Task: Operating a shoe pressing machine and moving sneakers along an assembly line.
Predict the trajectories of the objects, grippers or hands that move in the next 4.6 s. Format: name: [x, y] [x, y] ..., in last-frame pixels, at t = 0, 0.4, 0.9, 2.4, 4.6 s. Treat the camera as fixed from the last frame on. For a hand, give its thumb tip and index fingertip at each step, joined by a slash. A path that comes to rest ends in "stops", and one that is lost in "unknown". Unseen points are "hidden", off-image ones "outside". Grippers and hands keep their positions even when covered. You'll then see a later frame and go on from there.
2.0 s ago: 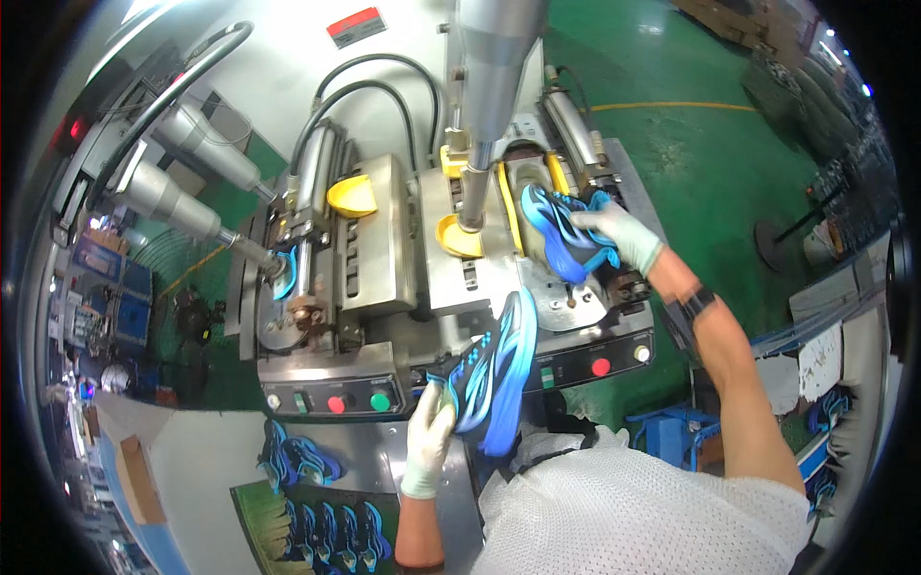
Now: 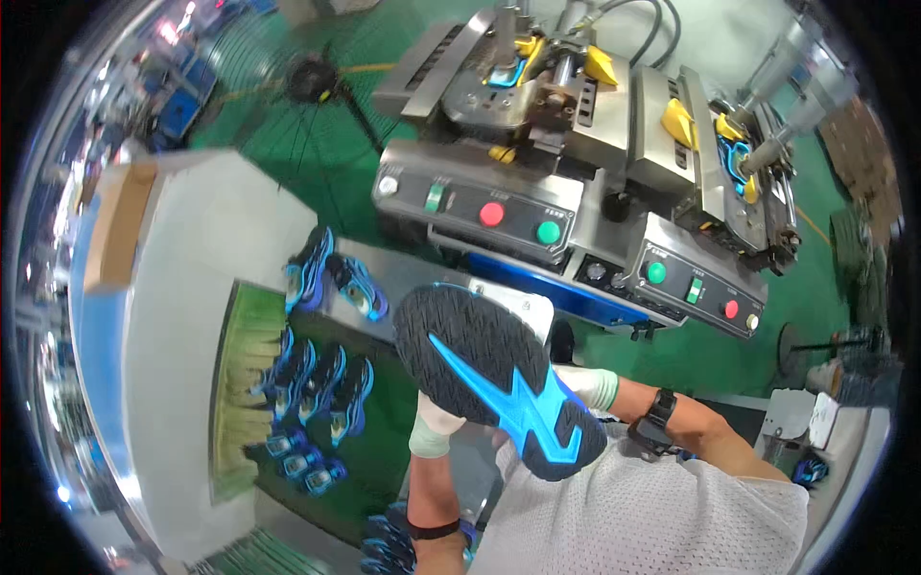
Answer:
black and blue sneaker: [497, 381] [681, 216] [704, 181] [593, 84] [508, 118]
black and blue sneaker: [507, 72] [507, 72] [507, 72] [449, 148] [433, 449]
left hand: [467, 380]/[462, 348] [537, 248]/[521, 231] [509, 152]/[487, 130] [440, 182]/[407, 160] [470, 460]/[436, 474]
right hand: [552, 362]/[515, 376] [684, 289]/[653, 255] [690, 255]/[671, 222] [614, 142]/[598, 138] [510, 95]/[509, 88]

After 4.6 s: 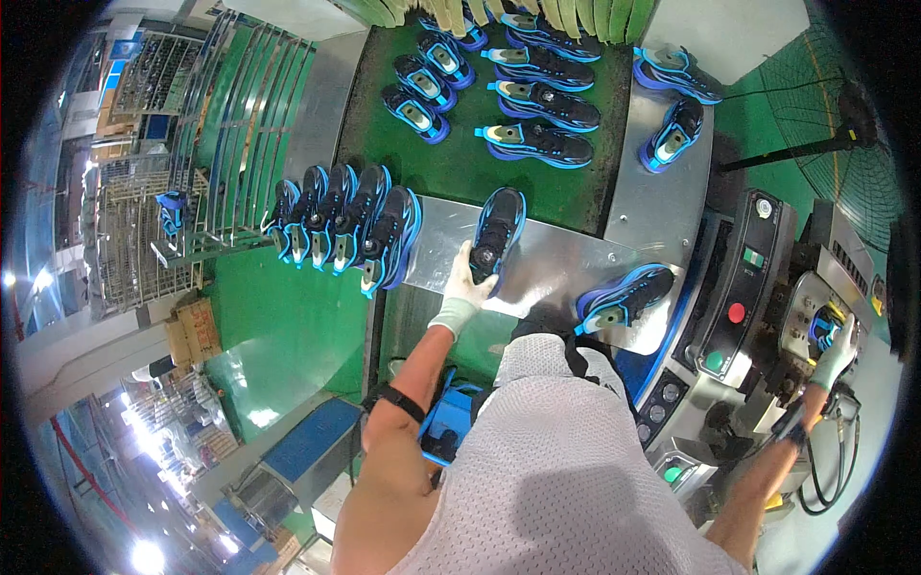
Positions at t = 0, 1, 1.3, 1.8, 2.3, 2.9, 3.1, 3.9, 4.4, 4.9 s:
black and blue sneaker: [826, 333] [863, 362] stops
black and blue sneaker: [497, 234] [502, 242] [502, 242] [496, 237] [473, 218] [485, 250] [488, 230] [565, 389] [457, 571] outside
black and blue sneaker: [390, 237] [390, 237] [390, 237] [407, 240] [494, 270] [541, 278] [542, 275] [527, 463] [392, 550] [378, 547]
left hand: [492, 278]/[468, 243] [453, 277]/[449, 247] [391, 257]/[366, 226] [404, 244]/[395, 215] [476, 275]/[484, 241] [474, 287]/[461, 241] [481, 275]/[463, 236] [509, 367]/[542, 366] [449, 554]/[467, 564] [436, 570]/outside
right hand: [838, 329]/[843, 325] [598, 395]/[627, 386] [562, 397]/[586, 386] [489, 268]/[536, 258] [520, 314]/[546, 298] [515, 335]/[557, 327] [504, 279]/[553, 283] [501, 469]/[532, 475] [381, 544]/[376, 545] [376, 556]/[361, 560]

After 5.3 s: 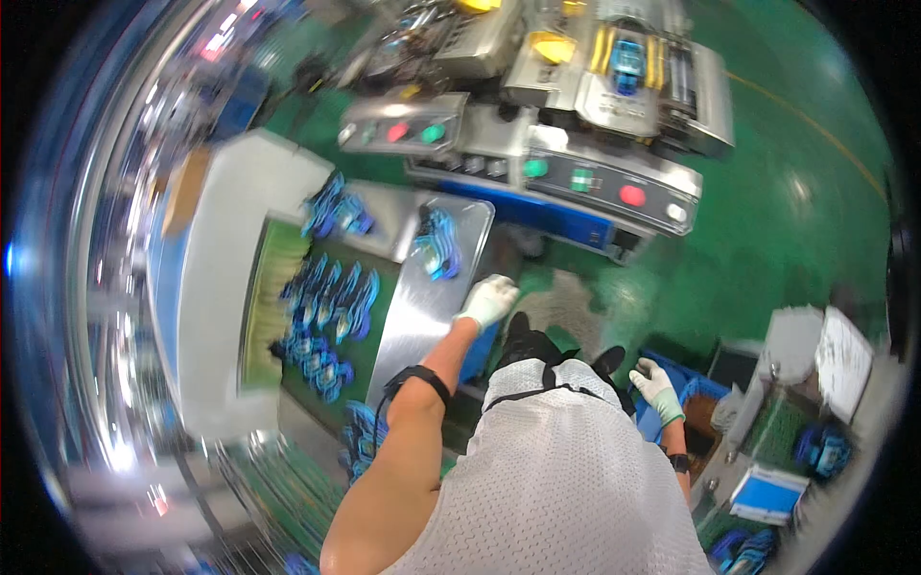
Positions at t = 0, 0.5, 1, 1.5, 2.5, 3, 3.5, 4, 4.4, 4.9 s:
black and blue sneaker: [627, 63] [627, 63] [627, 63] [627, 63] [609, 57] [444, 179] [397, 287] [406, 274] stops
black and blue sneaker: [331, 379] [331, 379] [332, 388] [359, 252] [671, 164] [620, 64] [623, 54] [629, 34] stops
black and blue sneaker: [358, 303] [358, 303] [358, 303] [358, 303] [358, 303] [358, 303] [358, 303] [362, 319] [376, 307] [356, 252]
left hand: [504, 304]/[500, 296] [369, 402]/[353, 414] [331, 394]/[331, 395] [372, 264]/[372, 257] [600, 57]/[594, 51] [410, 212]/[412, 202] [433, 298]/[404, 296] [377, 295]/[363, 290] [376, 316]/[366, 314] [333, 278]/[336, 264]
right hand: [628, 370]/[637, 357] [635, 312]/[636, 315] [543, 263]/[550, 254] [397, 285]/[395, 259] [674, 205]/[682, 206] [613, 64]/[629, 71] [625, 53]/[637, 56] [552, 196]/[545, 152] [460, 256]/[467, 234] [381, 228]/[386, 239]

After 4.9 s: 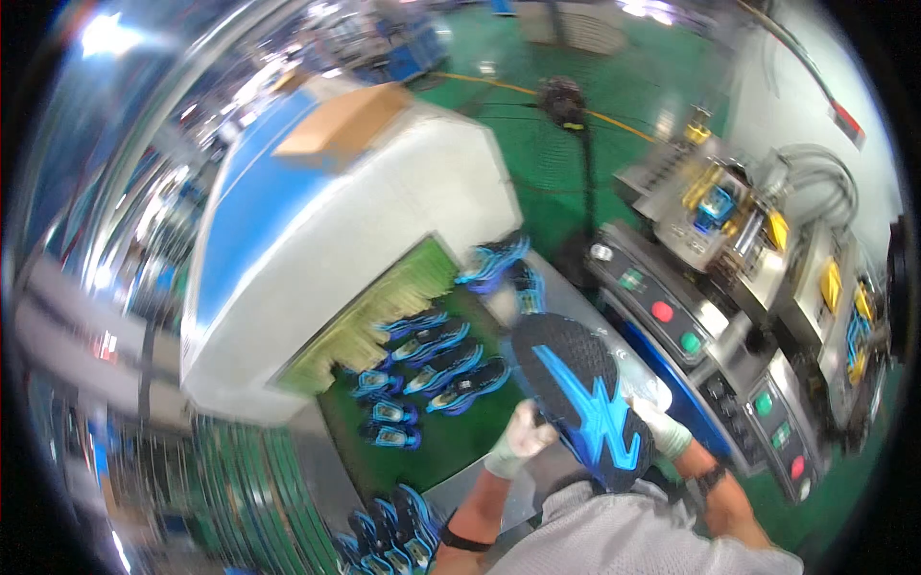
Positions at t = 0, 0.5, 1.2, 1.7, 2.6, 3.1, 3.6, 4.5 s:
black and blue sneaker: [715, 206] [715, 206] [711, 183] [558, 356] [531, 442] [529, 442] [519, 423] hidden
black and blue sneaker: [578, 398] [756, 362] [792, 345] [714, 205] [715, 187] stops
left hand: [554, 426]/[555, 401] [707, 230]/[696, 210] [711, 182]/[692, 158] [548, 371]/[524, 361] [552, 463]/[520, 462] [539, 462]/[530, 464] [509, 446]/[503, 450] unknown
right hand: [631, 404]/[609, 399] [767, 402]/[757, 368] [796, 384]/[785, 360] [720, 199]/[720, 202] [678, 277]/[691, 239] [589, 425]/[596, 385] [581, 431]/[600, 413] unknown

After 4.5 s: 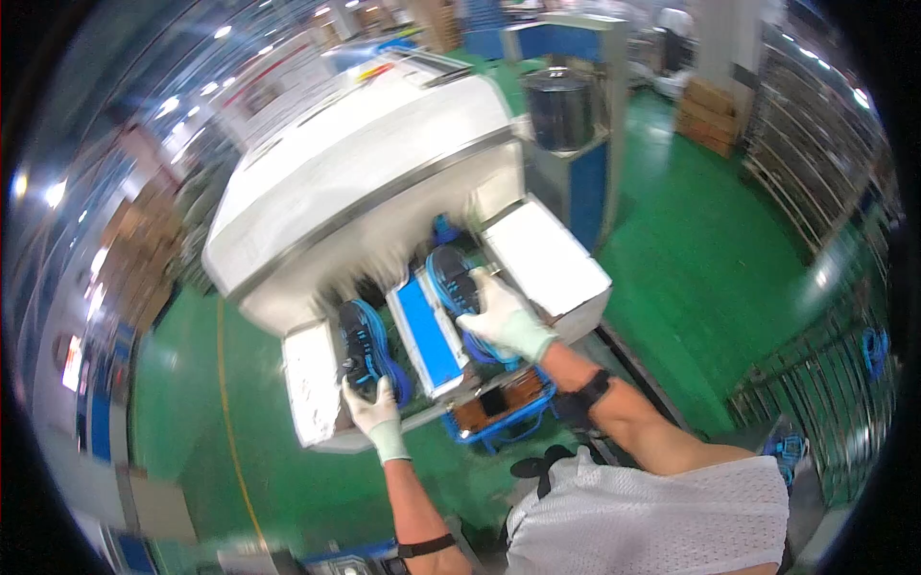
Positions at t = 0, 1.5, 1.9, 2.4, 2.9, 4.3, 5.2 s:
black and blue sneaker: hidden [721, 572] outside outside outside outside outside
left hand: [386, 380]/[353, 375] outside outside outside outside outside outside
right hand: [464, 319]/[481, 275] outside outside outside outside/[342, 574] outside outside

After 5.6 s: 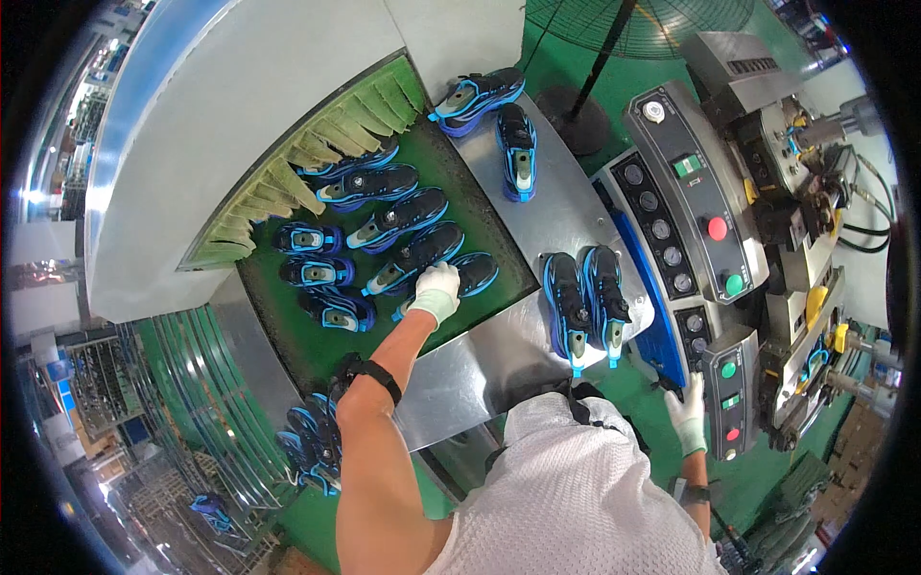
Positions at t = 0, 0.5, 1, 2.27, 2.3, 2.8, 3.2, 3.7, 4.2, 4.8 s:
black and blue sneaker: [566, 308] [566, 308] [566, 308] [566, 308] [566, 308] [566, 308] [566, 308] [566, 308] [557, 295] [613, 371]
black and blue sneaker: [799, 146] [799, 146] [799, 146] [770, 136] [778, 138] [615, 235] [500, 343] [501, 331] [494, 332] [567, 326]
black and blue sneaker: [453, 280] [603, 320] [782, 337] [808, 328] [810, 323] [756, 148] [738, 142] [775, 142] stops
left hand: [456, 300]/[447, 275] [570, 340]/[567, 295] [751, 237]/[749, 201] [767, 139]/[756, 106] [771, 138]/[762, 105] [580, 265]/[550, 236] [497, 359]/[465, 355] [520, 351]/[486, 349] [502, 354]/[486, 345] [540, 347]/[532, 316]
right hand: [668, 396]/[694, 371] [657, 362]/[636, 338] [765, 374]/[756, 340] [793, 369]/[784, 338] [796, 366]/[785, 335] [759, 138]/[754, 135] [731, 127]/[733, 137] [693, 257]/[723, 219] [560, 328]/[581, 283] [616, 389]/[635, 368]

